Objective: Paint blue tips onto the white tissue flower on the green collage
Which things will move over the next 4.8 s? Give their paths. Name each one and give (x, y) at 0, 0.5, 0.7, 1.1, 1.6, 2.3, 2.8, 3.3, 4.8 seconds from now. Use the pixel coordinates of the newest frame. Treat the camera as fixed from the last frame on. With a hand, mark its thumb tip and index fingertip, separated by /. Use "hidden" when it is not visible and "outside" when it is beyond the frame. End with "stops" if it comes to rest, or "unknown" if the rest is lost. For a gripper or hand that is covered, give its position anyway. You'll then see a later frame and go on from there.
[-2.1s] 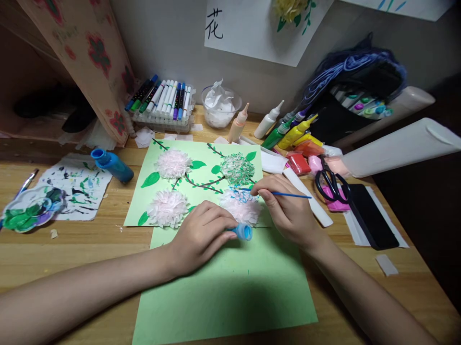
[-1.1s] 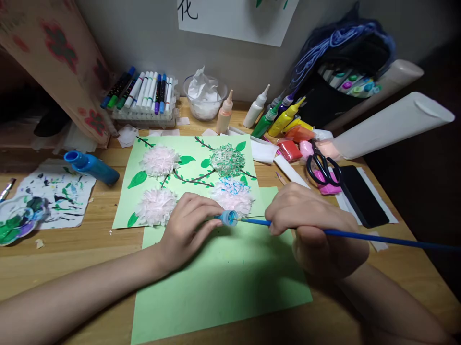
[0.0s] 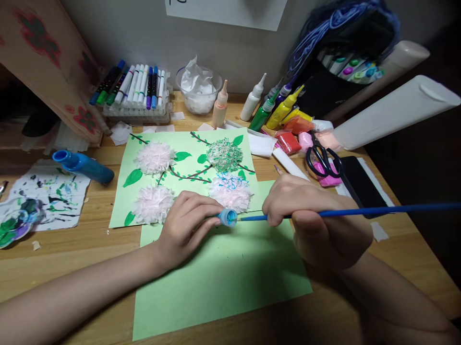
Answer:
blue-handled paintbrush: (346, 213) (348, 140) (284, 168) (282, 166) (279, 168) (280, 168) (288, 166) (356, 248) (280, 169)
right hand: (300, 217)/(270, 230) (345, 132)/(318, 151) (292, 157)/(284, 163) (280, 160)/(273, 166) (276, 163)/(268, 168) (280, 163)/(273, 167) (290, 161)/(281, 166) (325, 258)/(283, 247) (283, 162)/(272, 168)

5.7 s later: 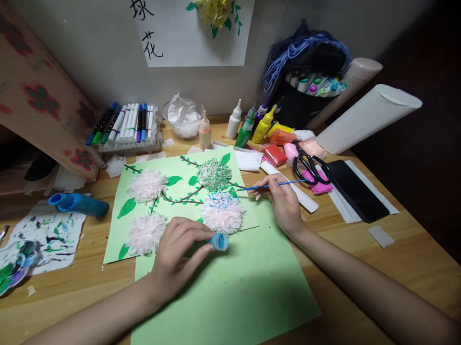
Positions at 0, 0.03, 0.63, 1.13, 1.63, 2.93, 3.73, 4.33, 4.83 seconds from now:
blue-handled paintbrush: (269, 186) (270, 186) (270, 187) (272, 187) (272, 189) (326, 286) (329, 299) (269, 212) (307, 261)
right hand: (270, 179)/(261, 186) (269, 180)/(261, 186) (272, 180)/(263, 186) (275, 181)/(266, 187) (278, 181)/(269, 188) (284, 274)/(261, 273) (274, 283)/(257, 283) (266, 201)/(258, 221) (272, 257)/(256, 260)

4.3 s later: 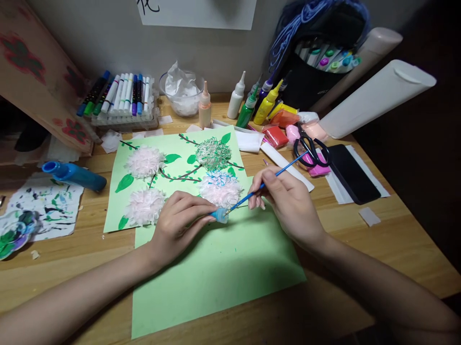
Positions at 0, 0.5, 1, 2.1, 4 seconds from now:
blue-handled paintbrush: (267, 183) (301, 221) (286, 204) (287, 204) (344, 213)
small blue paint bottle cap: (220, 216) (219, 212) (219, 212) (218, 211) (215, 228)
left hand: (213, 216)/(218, 210) (212, 215)/(216, 209) (212, 215)/(216, 210) (210, 214)/(214, 208) (209, 227)/(214, 224)
right hand: (264, 172)/(256, 192) (267, 219)/(251, 224) (262, 203)/(247, 214) (267, 202)/(247, 211) (319, 213)/(280, 223)

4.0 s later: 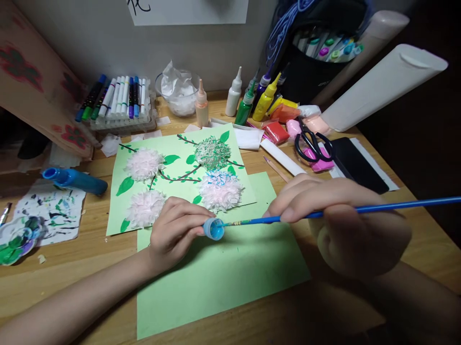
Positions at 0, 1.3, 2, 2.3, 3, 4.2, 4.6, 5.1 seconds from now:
blue-handled paintbrush: (344, 212) (271, 158) (271, 159) (269, 160) (272, 154) (275, 153) (294, 151) (321, 184)
small blue paint bottle cap: (214, 229) (219, 210) (219, 211) (219, 210) (218, 211) (215, 209) (214, 212) (212, 205)
left hand: (208, 229)/(213, 224) (208, 214)/(217, 212) (209, 214)/(217, 212) (210, 214)/(218, 213) (213, 218)/(213, 212) (207, 210)/(209, 206) (204, 210)/(208, 209) (202, 207)/(206, 206)
right hand: (319, 213)/(278, 224) (268, 150)/(262, 160) (266, 151)/(262, 161) (264, 151)/(258, 161) (262, 154)/(260, 155) (279, 148)/(267, 154) (293, 146)/(278, 154) (305, 179)/(287, 184)

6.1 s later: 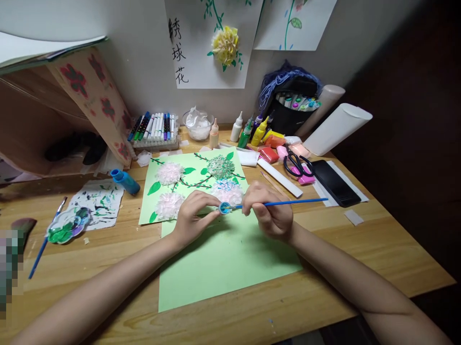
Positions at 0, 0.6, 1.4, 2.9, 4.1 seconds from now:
blue-handled paintbrush: (278, 203) (269, 214) (260, 212) (279, 194) (271, 176)
right hand: (255, 207)/(244, 216) (244, 216)/(238, 223) (236, 214)/(231, 219) (251, 195)/(241, 207) (272, 173)/(267, 176)

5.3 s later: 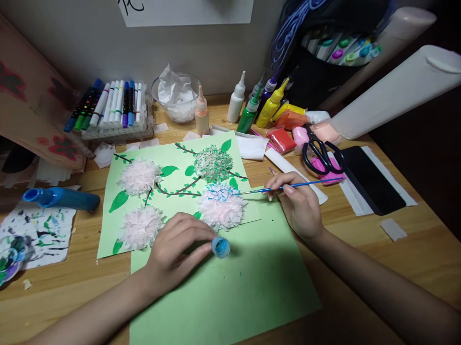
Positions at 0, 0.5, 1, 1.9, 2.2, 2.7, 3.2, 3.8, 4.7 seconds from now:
blue-handled paintbrush: (288, 186) (288, 186) (286, 185) (285, 182) (282, 184) (281, 185) (283, 184) (285, 185) (316, 193)
right hand: (280, 185)/(273, 189) (280, 184)/(272, 187) (279, 183)/(272, 187) (285, 176)/(278, 184) (282, 177)/(275, 185) (287, 174)/(279, 184) (287, 174)/(278, 184) (291, 175)/(283, 185) (313, 185)/(299, 199)

